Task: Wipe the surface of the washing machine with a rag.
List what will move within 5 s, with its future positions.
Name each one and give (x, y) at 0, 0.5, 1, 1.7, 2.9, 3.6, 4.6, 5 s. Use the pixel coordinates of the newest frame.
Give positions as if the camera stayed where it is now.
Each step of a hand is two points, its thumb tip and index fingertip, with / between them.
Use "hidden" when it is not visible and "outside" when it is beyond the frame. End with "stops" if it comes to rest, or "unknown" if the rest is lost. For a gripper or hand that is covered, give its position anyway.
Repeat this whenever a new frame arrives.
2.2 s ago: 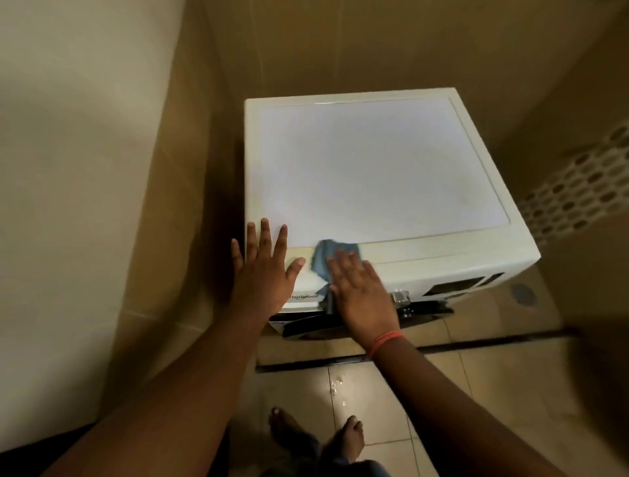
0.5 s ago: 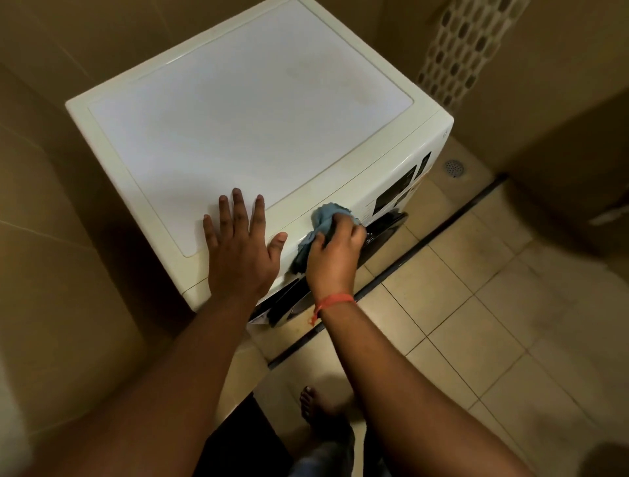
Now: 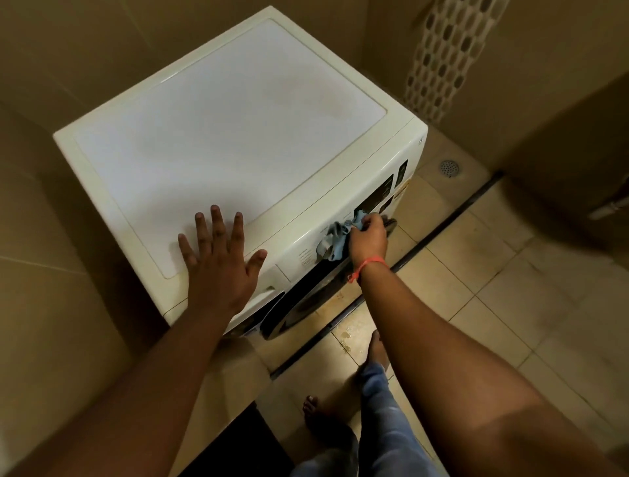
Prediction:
blue rag: (344, 233) (343, 236) (357, 215) (380, 171) (407, 181) (371, 204) (376, 132) (428, 145)
left hand: (261, 249)/(235, 214) (332, 187)/(310, 150) (339, 187)/(317, 156) (339, 187)/(316, 157) (336, 191)/(314, 161) (337, 187)/(314, 159) stops
right hand: (354, 228)/(356, 223) (356, 216)/(362, 215) (356, 211)/(364, 198) (372, 181)/(378, 165) (429, 155)/(417, 154) (377, 204)/(378, 197) (383, 160)/(377, 130) (424, 156)/(431, 145)

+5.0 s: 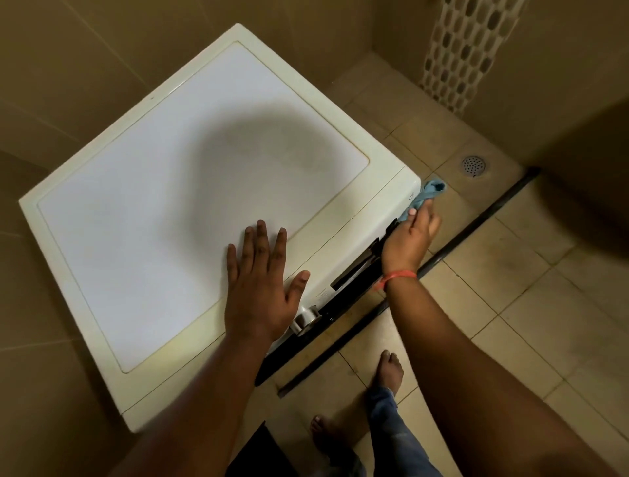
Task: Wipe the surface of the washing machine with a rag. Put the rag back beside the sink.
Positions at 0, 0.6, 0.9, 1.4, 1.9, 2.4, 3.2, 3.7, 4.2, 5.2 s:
blue rag: (424, 197) (365, 246) (358, 222) (275, 320) (252, 355) (298, 343) (306, 321) (272, 334) (195, 407) outside
left hand: (301, 269)/(277, 229) (302, 270)/(278, 230) (296, 271)/(274, 229) (253, 306)/(237, 259) (219, 341)/(205, 290) (223, 348)/(211, 296) (236, 336)/(224, 286) (228, 341)/(217, 289) (152, 338)/(175, 300) outside
right hand: (417, 212)/(427, 195) (363, 245)/(378, 229) (353, 240)/(364, 217) (242, 354)/(253, 329) (240, 366)/(257, 346) (308, 342)/(312, 319) (323, 311)/(321, 295) (285, 351)/(286, 337) (209, 391)/(187, 376) outside

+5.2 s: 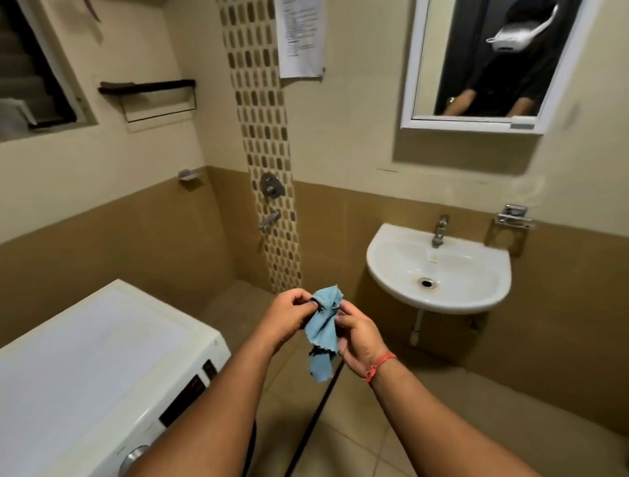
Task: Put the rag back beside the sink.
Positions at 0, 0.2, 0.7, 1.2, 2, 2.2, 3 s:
blue rag: (323, 329) (367, 313) (412, 281) (439, 274) (498, 238) (527, 210) (513, 219)
left hand: (316, 307)/(316, 309) (358, 286)/(357, 290) (391, 261)/(399, 263) (429, 260)/(431, 262) (479, 229)/(485, 214) (504, 208)/(512, 194) (492, 216)/(484, 211)
right hand: (332, 319)/(323, 301) (371, 292)/(356, 293) (423, 283)/(419, 276) (449, 276)/(453, 283) (520, 250)/(522, 237) (550, 223)/(553, 205) (535, 224)/(543, 222)

